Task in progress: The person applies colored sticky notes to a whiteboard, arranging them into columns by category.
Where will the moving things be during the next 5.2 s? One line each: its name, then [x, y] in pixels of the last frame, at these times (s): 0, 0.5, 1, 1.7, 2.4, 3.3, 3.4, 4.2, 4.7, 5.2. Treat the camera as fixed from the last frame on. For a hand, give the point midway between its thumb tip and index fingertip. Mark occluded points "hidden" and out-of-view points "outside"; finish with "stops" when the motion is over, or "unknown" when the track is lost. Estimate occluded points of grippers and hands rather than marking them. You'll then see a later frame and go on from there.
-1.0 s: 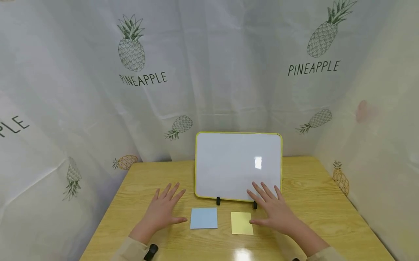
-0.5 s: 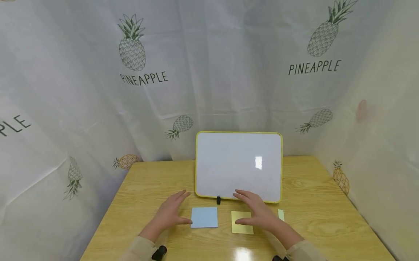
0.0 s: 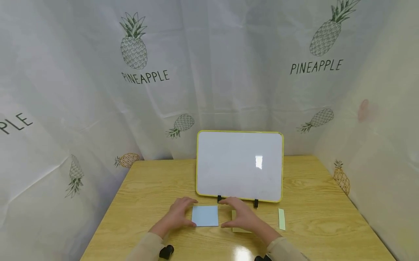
blue sticky note: hidden [205, 215] [204, 215] [203, 214] [205, 208] [208, 207] [209, 207] [210, 202] stops
right hand: [221, 217] [212, 226] [211, 225] [211, 220] [211, 218] [215, 209] [215, 209] [216, 204] [217, 202] [218, 200]

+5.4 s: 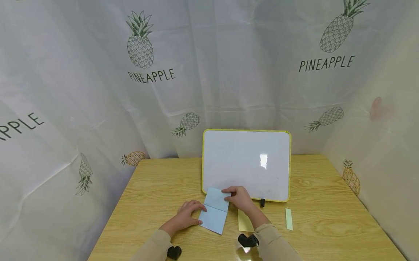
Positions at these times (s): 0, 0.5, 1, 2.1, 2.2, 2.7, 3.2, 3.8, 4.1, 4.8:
blue sticky note: [217, 199] [224, 185] [224, 179] [222, 157] [222, 156] [218, 148] [216, 144] stops
left hand: [205, 220] [205, 216] [209, 183] [212, 162] [211, 161] [209, 150] [208, 146] stops
right hand: [224, 199] [232, 188] [234, 180] [234, 162] [234, 162] [230, 153] [228, 148] stops

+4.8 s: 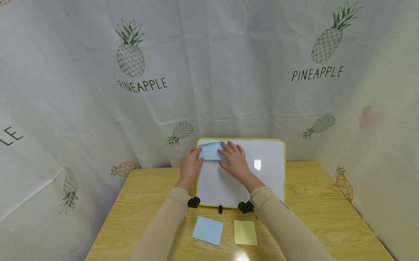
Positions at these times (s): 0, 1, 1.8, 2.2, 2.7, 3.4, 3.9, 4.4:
left hand: [203, 155] [210, 154] [218, 155] unknown
right hand: [220, 158] [221, 161] [232, 169] [237, 176] [243, 183] [235, 192] [228, 204] [219, 226]

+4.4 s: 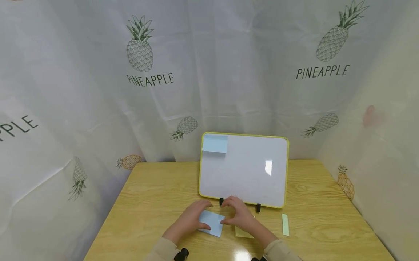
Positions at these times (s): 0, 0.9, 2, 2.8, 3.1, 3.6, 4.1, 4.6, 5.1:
blue sticky note: hidden [210, 223] [208, 219] [211, 214] [213, 212] [214, 212] [214, 210] stops
left hand: [212, 220] [208, 228] [204, 222] [203, 220] [204, 225] [205, 230] stops
right hand: [221, 219] [216, 234] [217, 226] [219, 221] [220, 217] [220, 215] [221, 212] [223, 209] [224, 208]

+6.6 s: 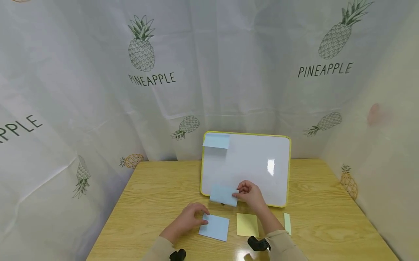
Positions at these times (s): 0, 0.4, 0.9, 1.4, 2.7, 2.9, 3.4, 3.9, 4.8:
blue sticky note: [224, 196] [224, 190] [219, 178] [216, 171] [215, 160] stops
left hand: [210, 223] [213, 196] [210, 176] [210, 170] [208, 158] [208, 158] [208, 158] [208, 159] [211, 162]
right hand: [237, 195] [236, 193] [230, 186] [227, 177] [224, 167] stops

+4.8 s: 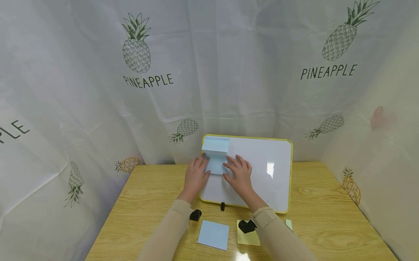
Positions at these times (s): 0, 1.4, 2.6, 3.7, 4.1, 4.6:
blue sticky note pad: [213, 235] [213, 235] [213, 235] [214, 236] [214, 237] [213, 243]
left hand: [210, 166] [232, 170] [219, 199] [210, 244] [210, 242] [211, 237]
right hand: [225, 171] [245, 180] [237, 206] [222, 244] [222, 245] [221, 239]

